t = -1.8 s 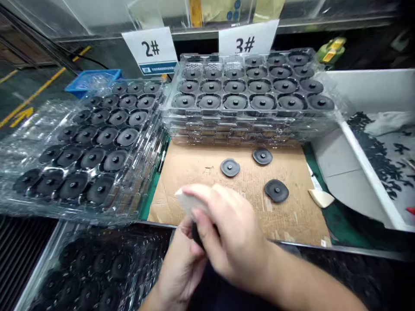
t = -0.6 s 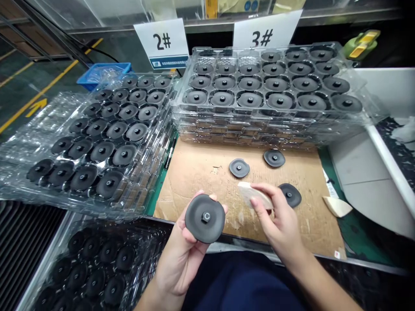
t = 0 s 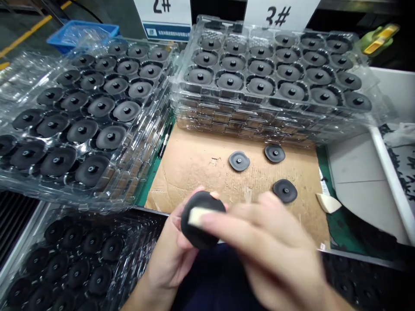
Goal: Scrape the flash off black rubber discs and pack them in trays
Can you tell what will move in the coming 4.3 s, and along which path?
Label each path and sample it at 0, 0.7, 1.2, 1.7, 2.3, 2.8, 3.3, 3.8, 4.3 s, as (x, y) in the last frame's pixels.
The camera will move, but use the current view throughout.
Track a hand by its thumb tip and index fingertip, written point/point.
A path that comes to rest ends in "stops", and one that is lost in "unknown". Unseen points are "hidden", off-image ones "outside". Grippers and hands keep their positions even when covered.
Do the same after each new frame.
black rubber disc: (203, 220) (201, 216) (226, 265) outside outside (226, 239) (227, 204) (237, 205) (232, 222)
cream wedge-shaped scraper pad: (201, 217) (175, 216) (262, 270) hidden (248, 243) (243, 203) (201, 197) (267, 177) (240, 198)
left hand: (200, 218)/(198, 192) (199, 225)/(200, 197) (219, 302)/(223, 217) outside/(250, 287) outside/(233, 264) (204, 246)/(224, 213) (226, 206)/(230, 199) (227, 208)/(228, 190) (223, 230)/(231, 201)
right hand: (238, 219)/(209, 204) (210, 245)/(188, 219) (279, 293)/(248, 260) unknown

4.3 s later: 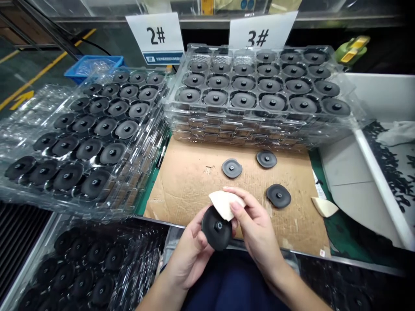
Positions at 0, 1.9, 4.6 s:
black rubber disc: (217, 227) (219, 245) (265, 233)
cream wedge-shaped scraper pad: (225, 204) (245, 194) hidden
left hand: (206, 234)/(219, 208) (207, 252)/(220, 211) (262, 250)/(247, 196)
right hand: (230, 205)/(223, 193) (252, 206)/(236, 194) unknown

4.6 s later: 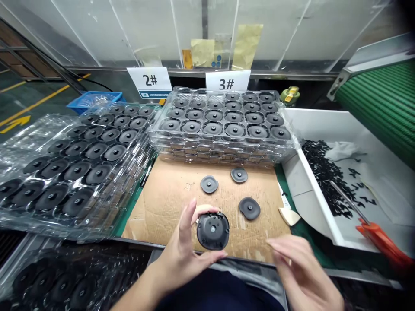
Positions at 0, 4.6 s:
red air blow gun: (379, 238) (112, 14)
left hand: (218, 251)/(192, 200) outside/(13, 225)

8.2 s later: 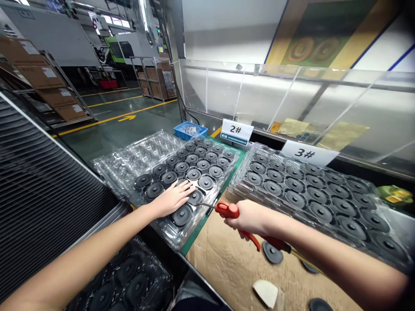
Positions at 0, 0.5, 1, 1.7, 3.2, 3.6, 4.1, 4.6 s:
red air blow gun: (231, 213) (221, 232) (214, 221) (231, 196) (245, 184) (250, 180) (263, 169) (264, 168)
left hand: (189, 199)/(197, 190) (172, 201)/(180, 189) (169, 198)/(174, 185) (183, 192)/(187, 180) (201, 174)/(204, 165) (204, 173)/(206, 164) (213, 160)/(213, 153) unknown
right hand: (229, 223)/(240, 233) (218, 243)/(228, 252) (211, 232)/(220, 241) (226, 204)/(232, 212) (240, 189)/(245, 197) (244, 183)/(251, 191) (255, 172)/(261, 180) (256, 171)/(262, 178)

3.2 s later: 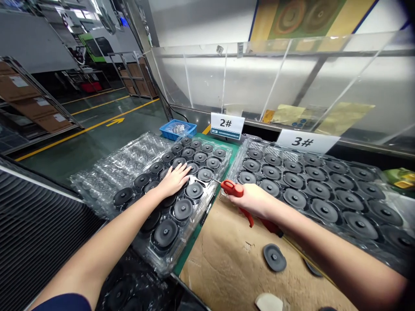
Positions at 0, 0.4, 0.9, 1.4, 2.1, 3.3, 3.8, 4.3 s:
red air blow gun: (235, 192) (241, 186) (255, 171) (255, 170) (255, 171) (225, 214) (214, 237) (212, 232)
left hand: (188, 181)/(191, 170) (192, 179)/(194, 168) (201, 163)/(202, 154) unknown
right hand: (229, 199)/(237, 207) (234, 191)/(243, 199) (246, 176)/(254, 185) (247, 175)/(255, 183) (247, 174)/(256, 183) (220, 222)/(232, 233) (209, 246)/(224, 258) (208, 238)/(220, 253)

